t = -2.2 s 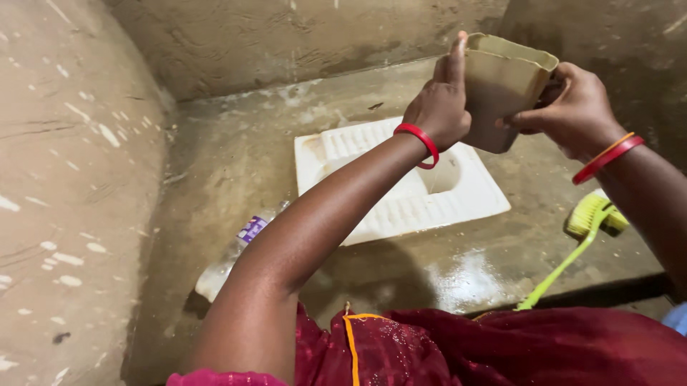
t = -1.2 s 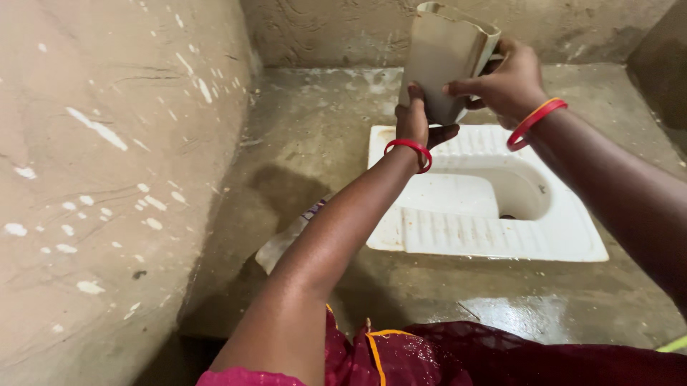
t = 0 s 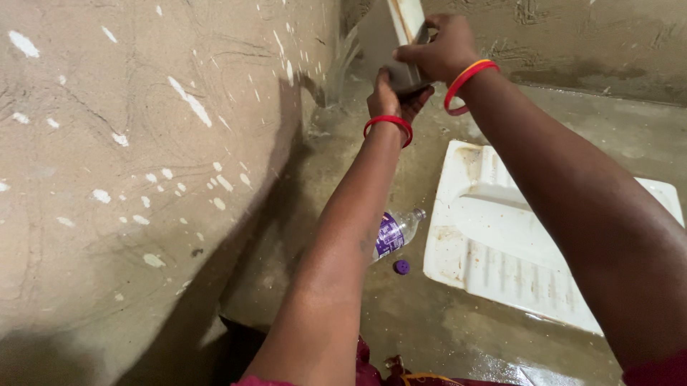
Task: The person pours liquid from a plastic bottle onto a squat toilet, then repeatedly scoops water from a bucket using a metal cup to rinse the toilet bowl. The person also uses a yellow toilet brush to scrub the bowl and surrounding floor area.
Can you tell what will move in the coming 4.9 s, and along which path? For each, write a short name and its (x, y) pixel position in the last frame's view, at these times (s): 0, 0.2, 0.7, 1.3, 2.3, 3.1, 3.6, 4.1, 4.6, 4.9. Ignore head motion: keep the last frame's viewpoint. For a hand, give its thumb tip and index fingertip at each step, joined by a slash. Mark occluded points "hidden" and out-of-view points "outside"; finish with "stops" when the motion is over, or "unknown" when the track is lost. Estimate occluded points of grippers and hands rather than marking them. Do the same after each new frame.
grey rectangular scoop cup: (393, 41) (404, 48) (438, 67) (475, 129) (449, 18) (494, 78) (482, 138) (565, 37) (593, 59) (632, 68)
left hand: (381, 66)/(402, 74) (389, 67)/(411, 77) (423, 82)/(440, 95) (457, 127)/(458, 151) (430, 19)/(427, 1) (461, 88)/(461, 102) (472, 133)/(458, 140) (534, 37)/(518, 16) (548, 80)/(537, 67) (584, 93)/(558, 64)
right hand: (399, 57)/(416, 34) (413, 63)/(428, 39) (442, 105)/(465, 46) (481, 169)/(508, 108) (484, 20)/(460, 7) (498, 112)/(521, 73) (512, 126)/(497, 134) unknown

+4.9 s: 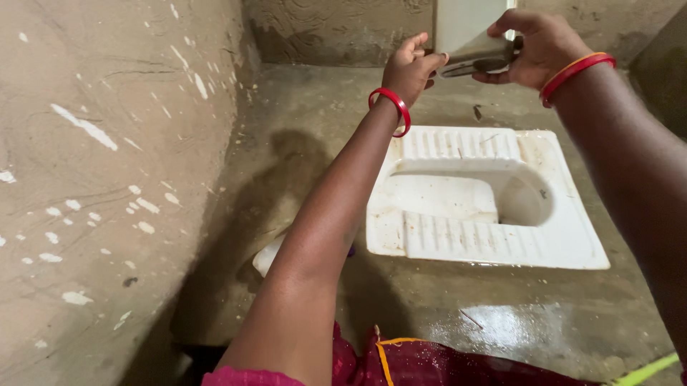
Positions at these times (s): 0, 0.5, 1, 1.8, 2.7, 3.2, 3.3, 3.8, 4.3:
grey rectangular scoop cup: (473, 30) (544, 44) (679, 73) outside outside outside outside outside outside
left hand: (444, 56)/(424, 36) (513, 80)/(491, 51) (624, 120)/(604, 77) outside outside outside outside outside outside
right hand: (499, 23)/(493, 28) (566, 51)/(562, 49) outside outside outside outside outside outside outside

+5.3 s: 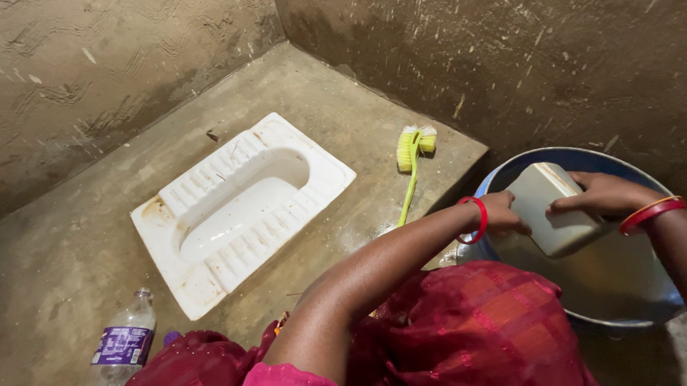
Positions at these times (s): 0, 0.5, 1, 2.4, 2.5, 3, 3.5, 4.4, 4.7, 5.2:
grey rectangular scoop cup: (554, 209) (543, 218) (529, 220) (489, 113) (468, 106) (367, 88) (274, 82) (214, 104) (187, 116) (140, 139)
left hand: (530, 232)/(512, 206) (527, 234)/(507, 200) (524, 234)/(506, 204) (463, 161)/(446, 127) (444, 155)/(428, 120) (356, 131)/(337, 107) (272, 116)/(248, 97) (209, 113)/(205, 116) (183, 127)/(182, 132) (136, 149)/(144, 157)
right hand: (551, 209)/(557, 183) (538, 219)/(542, 200) (530, 227)/(545, 207) (492, 137)/(507, 99) (471, 129)/(483, 92) (368, 111)/(367, 76) (271, 97)/(277, 78) (211, 112)/(226, 96) (180, 121)/(196, 108) (131, 140)/(151, 130)

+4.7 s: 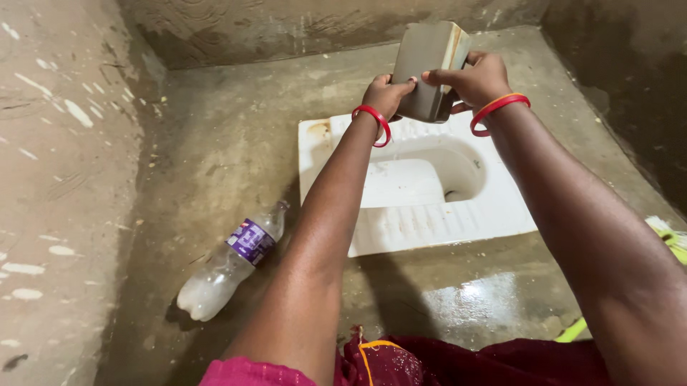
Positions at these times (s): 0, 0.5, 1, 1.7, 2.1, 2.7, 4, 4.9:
grey rectangular scoop cup: (429, 71) (375, 71) (340, 76) (299, 75) (294, 79) (322, 76) (445, 69) (473, 63)
left hand: (416, 79)/(405, 81) (364, 79)/(360, 87) (329, 83)/(327, 91) (288, 83)/(290, 88) (281, 87)/(285, 92) (309, 82)/(312, 88) (433, 73)/(429, 79) (463, 70)/(458, 78)
right hand: (429, 77)/(446, 69) (376, 72)/(390, 68) (341, 74)/(352, 70) (310, 77)/(314, 52) (305, 81)/(307, 56) (333, 78)/(339, 54) (462, 68)/(466, 51) (491, 66)/(502, 51)

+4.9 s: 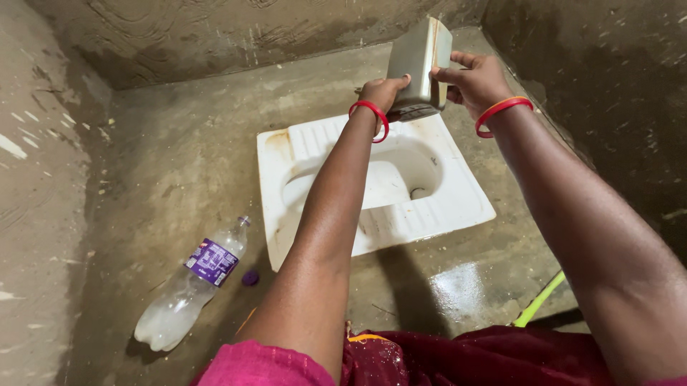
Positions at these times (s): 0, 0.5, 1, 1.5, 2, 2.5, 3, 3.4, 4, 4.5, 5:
grey rectangular scoop cup: (419, 69) (433, 70) (445, 73) (473, 79) (503, 98) (530, 128) (547, 165) (534, 194) (517, 209) (492, 221) (460, 218)
left hand: (409, 76)/(407, 83) (424, 77)/(420, 85) (436, 83)/(432, 86) (462, 89)/(456, 97) (494, 108)/(485, 119) (519, 140)/(505, 141) (533, 181)/(523, 177) (531, 217)/(517, 210) (523, 253)/(479, 229) (507, 277)/(468, 244) (482, 271)/(467, 256)
right hand: (434, 71)/(443, 56) (451, 69)/(452, 61) (466, 68)/(465, 67) (494, 71)/(493, 71) (527, 88)/(529, 85) (562, 120)/(565, 109) (580, 161)/(570, 157) (560, 193)/(557, 169) (539, 217)/(533, 180) (510, 224)/(493, 181) (474, 214)/(453, 174)

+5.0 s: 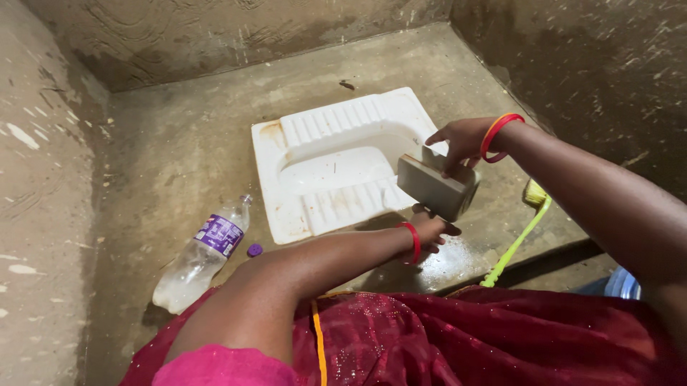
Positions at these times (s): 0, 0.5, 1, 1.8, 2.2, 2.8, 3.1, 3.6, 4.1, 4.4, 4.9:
grey rectangular scoop cup: (437, 184) (388, 170) (398, 116) (511, 86) (576, 78) (668, 120) outside outside outside outside outside
left hand: (459, 230)/(447, 221) (425, 214)/(392, 188) (406, 164)/(374, 140) (487, 123)/(470, 88) (544, 114)/(526, 76) (623, 158)/(603, 108) (665, 183)/(643, 133) (685, 208)/(666, 160) outside/(683, 192) outside outside
right hand: (446, 176)/(427, 145) (397, 166)/(380, 132) (406, 136)/(416, 109) (514, 103)/(543, 73) (589, 89)/(615, 61) outside outside outside outside outside outside

